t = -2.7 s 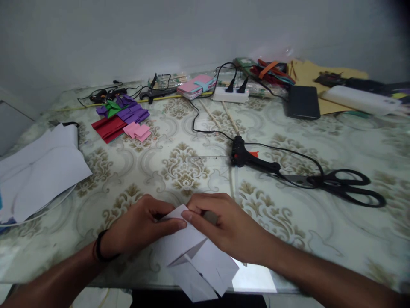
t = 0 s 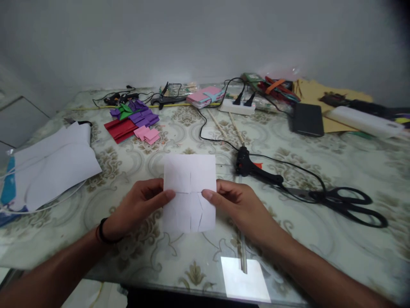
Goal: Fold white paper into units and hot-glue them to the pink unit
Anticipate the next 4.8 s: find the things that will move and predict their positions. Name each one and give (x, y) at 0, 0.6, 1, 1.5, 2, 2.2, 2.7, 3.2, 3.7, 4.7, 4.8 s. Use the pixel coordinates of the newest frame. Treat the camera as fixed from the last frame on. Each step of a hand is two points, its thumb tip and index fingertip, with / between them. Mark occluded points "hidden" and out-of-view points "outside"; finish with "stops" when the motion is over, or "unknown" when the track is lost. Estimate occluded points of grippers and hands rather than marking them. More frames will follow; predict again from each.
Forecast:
folded white and pink paper unit: (190, 192) (189, 187) (189, 178) (190, 198) (189, 214) (189, 222) (186, 222) (183, 210) (189, 210) (185, 216) (186, 212)
left hand: (176, 192)/(180, 196) (175, 195)/(175, 193) (169, 193)/(168, 195) (169, 198)/(159, 188) (185, 218)/(188, 212) (188, 225)/(190, 218) (184, 210)/(183, 218) (180, 200)/(178, 206) (182, 204)/(176, 213) (182, 205)/(181, 214) (179, 197)/(184, 196)
right hand: (202, 191)/(205, 203) (204, 192)/(205, 199) (208, 192)/(215, 197) (204, 201)/(221, 204) (195, 217)/(194, 215) (194, 222)/(190, 222) (190, 213)/(192, 217) (188, 213)/(191, 218) (195, 204)/(205, 217) (197, 207)/(206, 228) (201, 199)/(210, 223)

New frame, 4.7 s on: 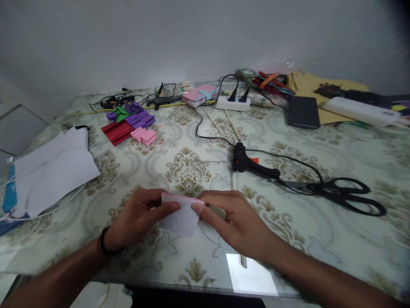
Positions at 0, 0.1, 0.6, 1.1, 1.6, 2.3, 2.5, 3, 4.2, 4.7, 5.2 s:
folded white and pink paper unit: (181, 214) (183, 210) (184, 202) (180, 189) (186, 213) (180, 212) (180, 215) (178, 223) (171, 220) (173, 219) (174, 218)
left hand: (178, 203)/(179, 212) (175, 195)/(181, 195) (192, 230)/(186, 181) (158, 196)/(176, 180) (163, 259)/(186, 206) (180, 232)/(180, 213) (175, 211)/(178, 207) (179, 216)/(183, 193) (160, 197)/(178, 208) (159, 200)/(169, 215) (162, 198)/(175, 205)
right hand: (193, 204)/(202, 224) (196, 197)/(206, 219) (186, 216)/(189, 199) (206, 186)/(205, 187) (210, 240)/(199, 221) (201, 229)/(189, 207) (201, 228)/(192, 212) (199, 227)/(191, 222) (196, 235)/(196, 238) (194, 232)/(202, 225) (194, 225)/(201, 220)

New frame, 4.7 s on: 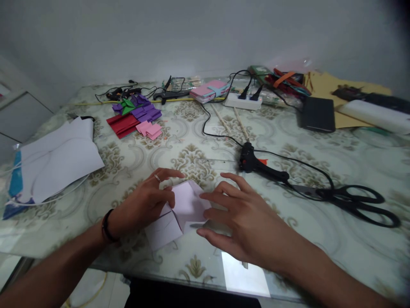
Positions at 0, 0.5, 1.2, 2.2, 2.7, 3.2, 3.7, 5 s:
folded white and pink paper unit: (176, 214) (177, 214) (177, 214) (178, 213) (176, 220) (187, 221) (184, 222) (181, 221)
left hand: (162, 195)/(172, 210) (166, 193)/(179, 201) (174, 203)/(182, 195) (179, 203)/(190, 189) (182, 211)/(191, 197) (181, 200)/(186, 180) (183, 202)/(188, 185) (177, 193)/(185, 179)
right hand: (197, 229)/(206, 223) (198, 222)/(205, 218) (200, 211)/(192, 204) (197, 208)/(197, 194) (197, 211)/(196, 215) (205, 193)/(204, 200) (198, 207)/(203, 207) (198, 209)/(199, 211)

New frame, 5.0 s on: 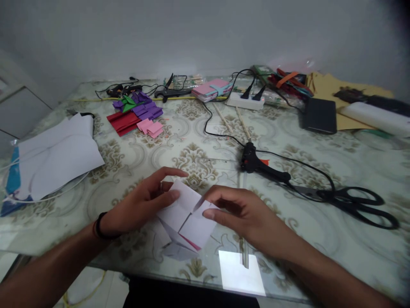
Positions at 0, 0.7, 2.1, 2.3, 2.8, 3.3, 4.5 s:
folded white and pink paper unit: (184, 221) (189, 223) (193, 229) (193, 231) (183, 201) (187, 188) (194, 193)
left hand: (180, 193)/(187, 178) (180, 187)/(179, 188) (188, 204)/(177, 211) (192, 213)/(180, 221) (180, 186)/(176, 192) (186, 201)/(188, 193) (185, 211)/(197, 186)
right hand: (200, 209)/(201, 211) (207, 213)/(203, 210) (195, 211)/(194, 211) (193, 214)/(195, 212) (199, 194)/(198, 178) (201, 195)/(198, 197) (207, 197)/(199, 178)

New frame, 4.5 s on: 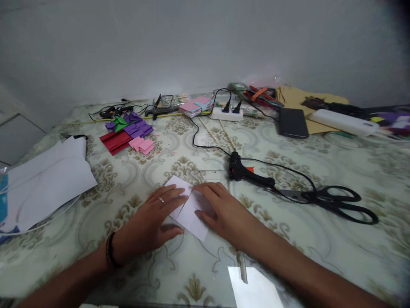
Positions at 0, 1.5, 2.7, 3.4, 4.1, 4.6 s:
left hand: (179, 228)/(189, 201) (176, 224)/(188, 211) (177, 225)/(187, 210) (175, 224)/(180, 219) (175, 226)/(186, 212) (176, 224)/(185, 214)
right hand: (200, 211)/(191, 192) (197, 213)/(194, 214) (195, 214)/(194, 210) (205, 196)/(201, 197) (200, 212)/(191, 201) (199, 210)/(196, 213)

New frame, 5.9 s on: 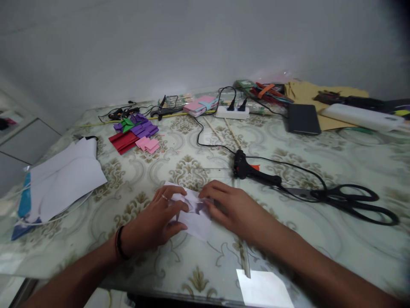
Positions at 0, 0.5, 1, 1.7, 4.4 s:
folded white and pink paper unit: (186, 210) (184, 211) (179, 202) (184, 187) hidden
stack of white paper sheets: (66, 176) (66, 176) (61, 177) (56, 174) (147, 214)
left hand: (182, 222)/(188, 212) (179, 220)/(187, 200) (72, 204)/(71, 187) (79, 199)/(73, 179) (87, 223)/(83, 201)
right hand: (206, 203)/(199, 203) (200, 232)/(186, 205) (199, 221)/(178, 202) (201, 205)/(189, 186) (216, 198)/(213, 191)

